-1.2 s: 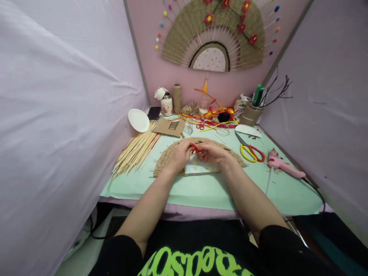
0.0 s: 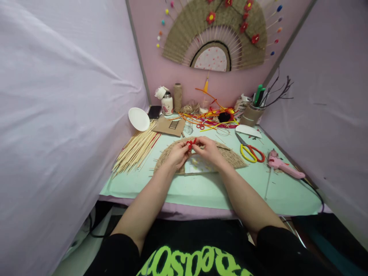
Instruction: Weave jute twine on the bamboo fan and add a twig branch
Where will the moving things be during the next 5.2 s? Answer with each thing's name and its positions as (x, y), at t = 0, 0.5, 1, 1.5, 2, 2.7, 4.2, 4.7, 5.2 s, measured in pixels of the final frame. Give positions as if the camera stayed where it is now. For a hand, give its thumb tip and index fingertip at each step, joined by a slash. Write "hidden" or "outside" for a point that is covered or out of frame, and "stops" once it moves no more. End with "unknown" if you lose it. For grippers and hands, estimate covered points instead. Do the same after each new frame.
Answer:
red pipe-cleaner flower: (191, 144) (198, 152) (189, 144) (191, 144) (192, 142) (190, 142) (190, 143) (191, 144) (194, 145)
left hand: (193, 145)/(192, 142) (196, 150)/(199, 151) (194, 143)/(192, 141) (193, 143)/(192, 143) (191, 142)/(191, 141) (190, 141)/(187, 144) (193, 143)/(188, 142) (191, 146)/(191, 145) (193, 146)/(197, 144)
right hand: (193, 145)/(194, 148) (197, 148)/(199, 150) (193, 145)/(192, 144) (193, 144)/(193, 145) (196, 139)/(195, 143) (194, 143)/(195, 147) (193, 142)/(191, 141) (194, 144)/(194, 146) (196, 143)/(197, 144)

